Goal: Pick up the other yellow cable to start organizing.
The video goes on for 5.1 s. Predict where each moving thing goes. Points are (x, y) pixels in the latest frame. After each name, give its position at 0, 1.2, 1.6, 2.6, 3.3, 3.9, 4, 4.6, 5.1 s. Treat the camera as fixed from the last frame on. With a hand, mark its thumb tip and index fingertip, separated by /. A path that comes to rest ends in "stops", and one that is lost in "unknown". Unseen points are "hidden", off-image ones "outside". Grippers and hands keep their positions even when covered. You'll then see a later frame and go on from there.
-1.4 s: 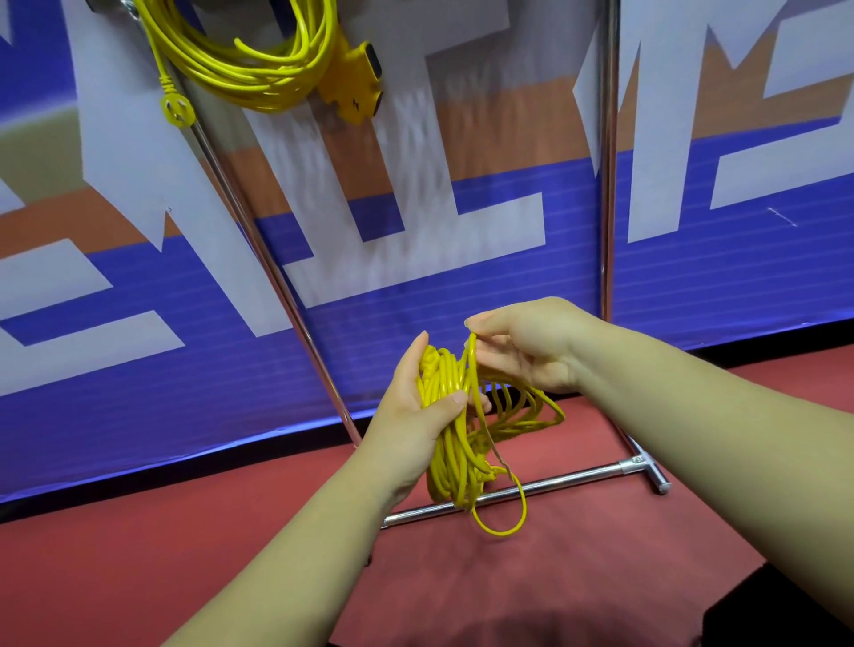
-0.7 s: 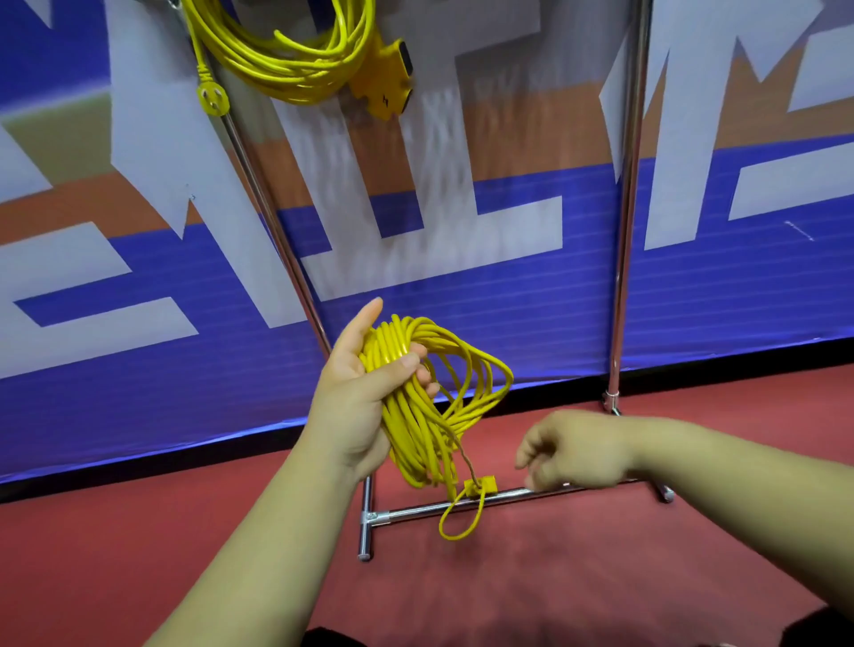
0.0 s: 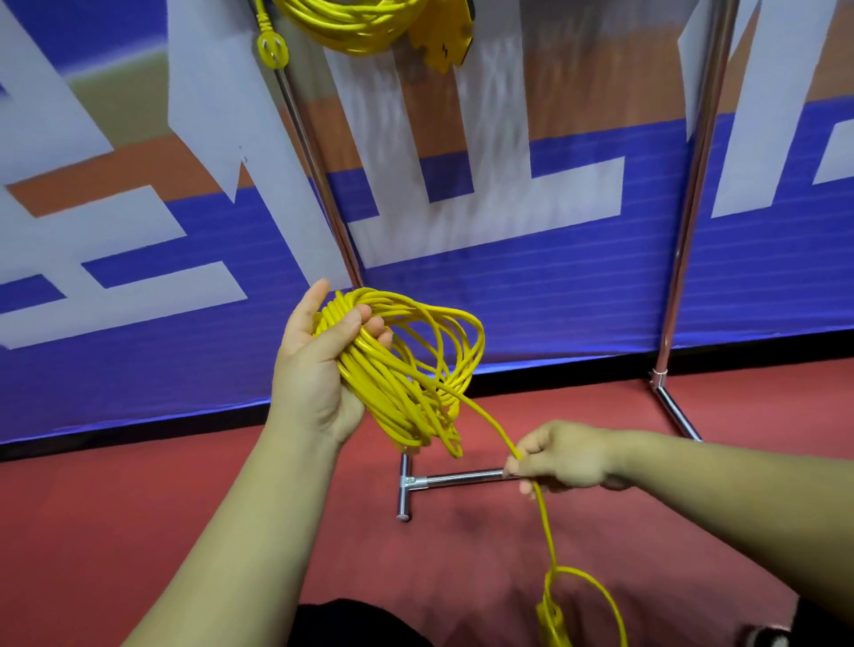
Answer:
yellow extension cable: (407, 374) (510, 417) (542, 396) (416, 429) (495, 424) (536, 422) (537, 420) (531, 409) (514, 403)
left hand: (362, 316)/(332, 282) (527, 355)/(529, 332) (547, 330)/(555, 335) (414, 343)/(421, 345) (514, 358)/(520, 356) (554, 380)/(566, 367) (552, 374)/(564, 360) (540, 358)/(550, 369) (527, 351)/(537, 358)
right hand: (506, 468)/(517, 484) (578, 319)/(558, 320) (605, 373)/(608, 341) (596, 364)/(597, 374) (592, 299)/(579, 310) (580, 301)/(568, 310) (584, 295)/(571, 302) (595, 306)/(581, 310) (580, 351)/(572, 351)

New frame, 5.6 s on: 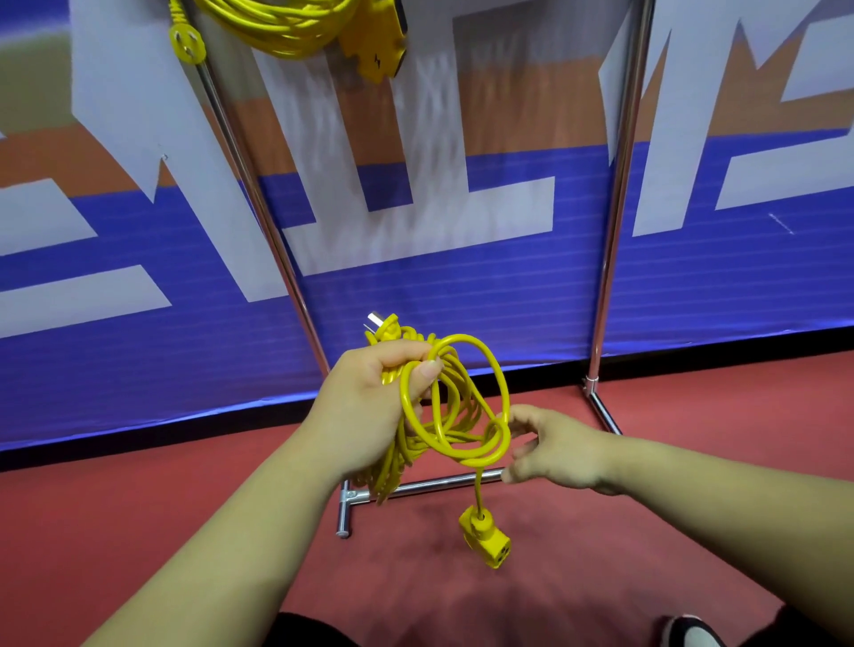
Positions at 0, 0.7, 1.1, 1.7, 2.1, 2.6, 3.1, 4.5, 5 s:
yellow extension cable: (430, 416) (408, 428) (425, 432) (445, 421) (445, 413) (444, 406) (451, 425) (450, 372) (456, 326)
left hand: (438, 362)/(449, 365) (410, 366)/(418, 388) (434, 380)/(441, 393) (441, 365)/(447, 382) (443, 357)/(451, 372) (444, 354)/(453, 362) (461, 343)/(475, 378) (444, 321)/(455, 304) (452, 311)/(450, 266)
right hand: (501, 487)/(491, 440) (485, 410)/(489, 427) (515, 381)/(492, 349) (498, 369)/(490, 349) (517, 319)/(508, 336) (497, 348)/(502, 332) (530, 279)/(524, 261) (481, 300)/(484, 276) (490, 259)/(497, 202)

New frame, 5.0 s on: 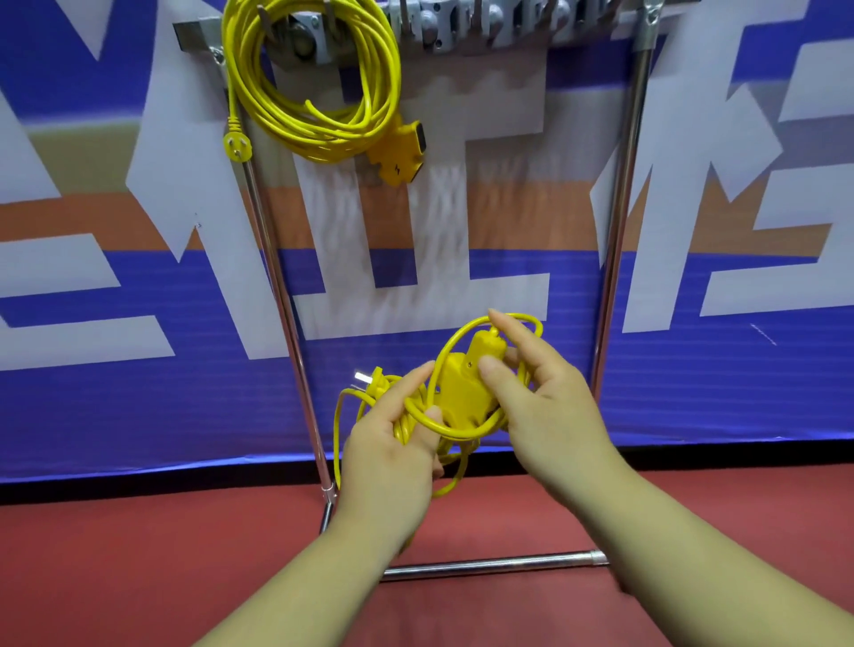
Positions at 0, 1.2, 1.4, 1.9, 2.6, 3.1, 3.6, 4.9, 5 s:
yellow extension cable: (440, 420) (404, 462) (400, 471) (402, 488) (390, 460) (374, 449) (308, 473) (344, 484) (334, 496)
left hand: (438, 404)/(440, 362) (397, 408)/(412, 391) (399, 413)/(411, 397) (394, 416)/(402, 398) (378, 396)/(386, 373) (345, 380)/(347, 359) (293, 403)/(297, 384) (339, 408)/(335, 385) (336, 419)/(326, 392)
right hand: (476, 361)/(487, 310) (471, 430)/(468, 390) (477, 444)/(470, 409) (501, 373)/(490, 366) (486, 481)/(502, 454) (393, 558)/(427, 531) (447, 493)/(462, 490) (505, 475)/(524, 470) (510, 460)/(525, 460)

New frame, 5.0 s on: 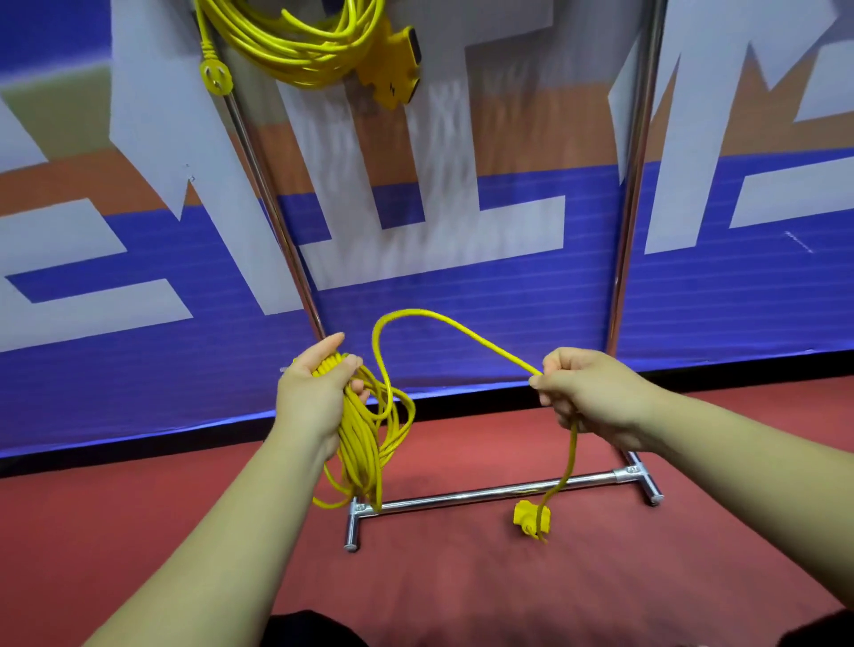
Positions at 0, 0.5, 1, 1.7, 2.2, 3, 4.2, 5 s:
yellow extension cable: (363, 430) (411, 414) (464, 439) (475, 416) (484, 417) (444, 429) (487, 472) (490, 436)
left hand: (357, 359)/(344, 334) (388, 345)/(395, 323) (464, 395)/(472, 349) (484, 387)/(459, 324) (487, 386)/(469, 329) (438, 408)/(446, 342) (442, 436)/(469, 358) (426, 421)/(439, 319)
right hand: (534, 384)/(550, 382) (550, 412)/(543, 414) (540, 388)/(522, 377) (501, 345)/(501, 343) (495, 330)/(495, 330) (491, 430)/(503, 352) (472, 418)/(450, 353) (482, 362)/(474, 300)

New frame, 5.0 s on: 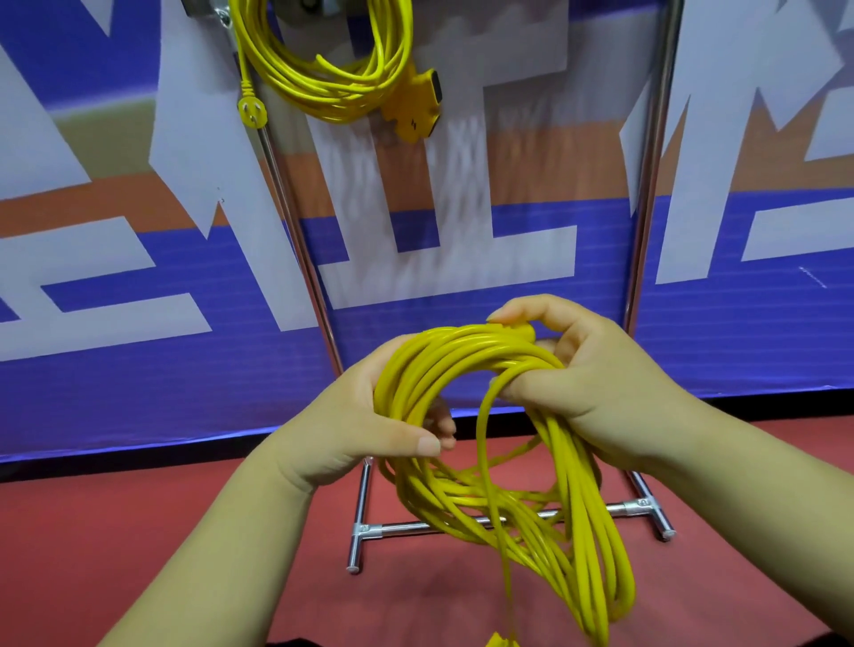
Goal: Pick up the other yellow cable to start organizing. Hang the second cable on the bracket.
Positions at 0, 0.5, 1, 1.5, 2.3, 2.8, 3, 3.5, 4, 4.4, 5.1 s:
yellow extension cable: (500, 460) (524, 417) (512, 436) (475, 475) (501, 489) (519, 462) (531, 407) (545, 387) (489, 380) (509, 233) outside
left hand: (438, 443)/(453, 344) (528, 421)/(420, 306) (447, 378)/(427, 291) (440, 398)/(436, 327) (452, 406)/(450, 339) (457, 444)/(469, 342) (490, 445)/(487, 368) (521, 378)/(457, 271) (444, 326)/(424, 256) (435, 178)/(461, 117) outside
right hand: (494, 388)/(488, 328) (529, 335)/(540, 285) (551, 369)/(558, 311) (505, 425)/(504, 330) (515, 406)/(492, 398) (540, 359)/(538, 351) (563, 313)/(576, 289) (595, 295)/(608, 261) (548, 328)/(547, 296) (604, 205)/(608, 154) outside

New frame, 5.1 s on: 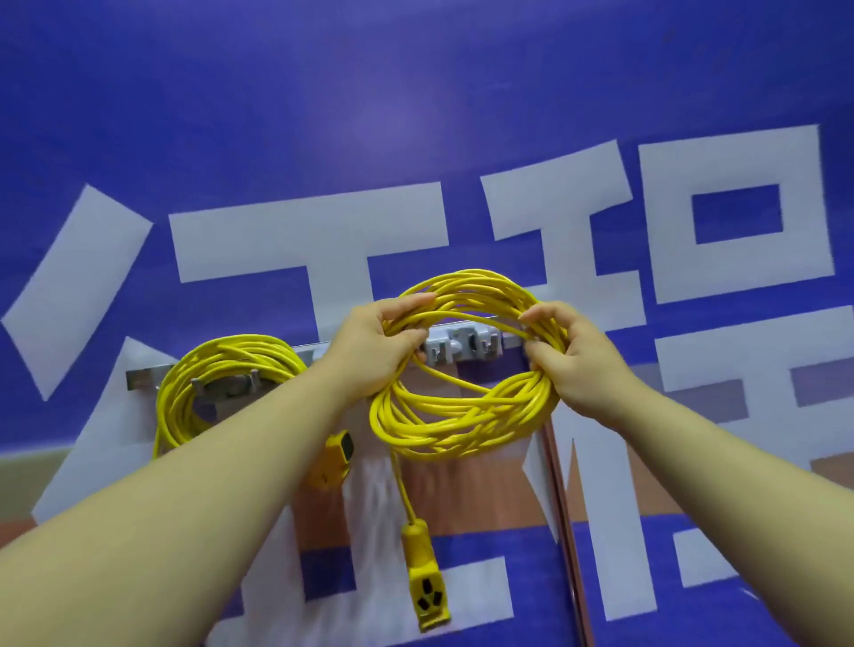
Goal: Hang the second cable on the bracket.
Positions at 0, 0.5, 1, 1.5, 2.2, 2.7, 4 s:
yellow extension cable: (467, 367) (454, 351) (462, 358) (458, 358) (458, 364) (456, 384) (460, 400)
left hand: (422, 331)/(432, 294) (431, 318)/(440, 290) (430, 334)/(440, 309) (420, 320)/(416, 288) (417, 329)/(432, 321) (426, 340)/(430, 305) (442, 359)/(441, 299)
right hand: (530, 340)/(520, 322) (508, 337)/(502, 318) (510, 332)/(501, 319) (503, 325)/(495, 314) (502, 330)/(495, 316) (509, 367)/(519, 319) (501, 334)/(490, 307)

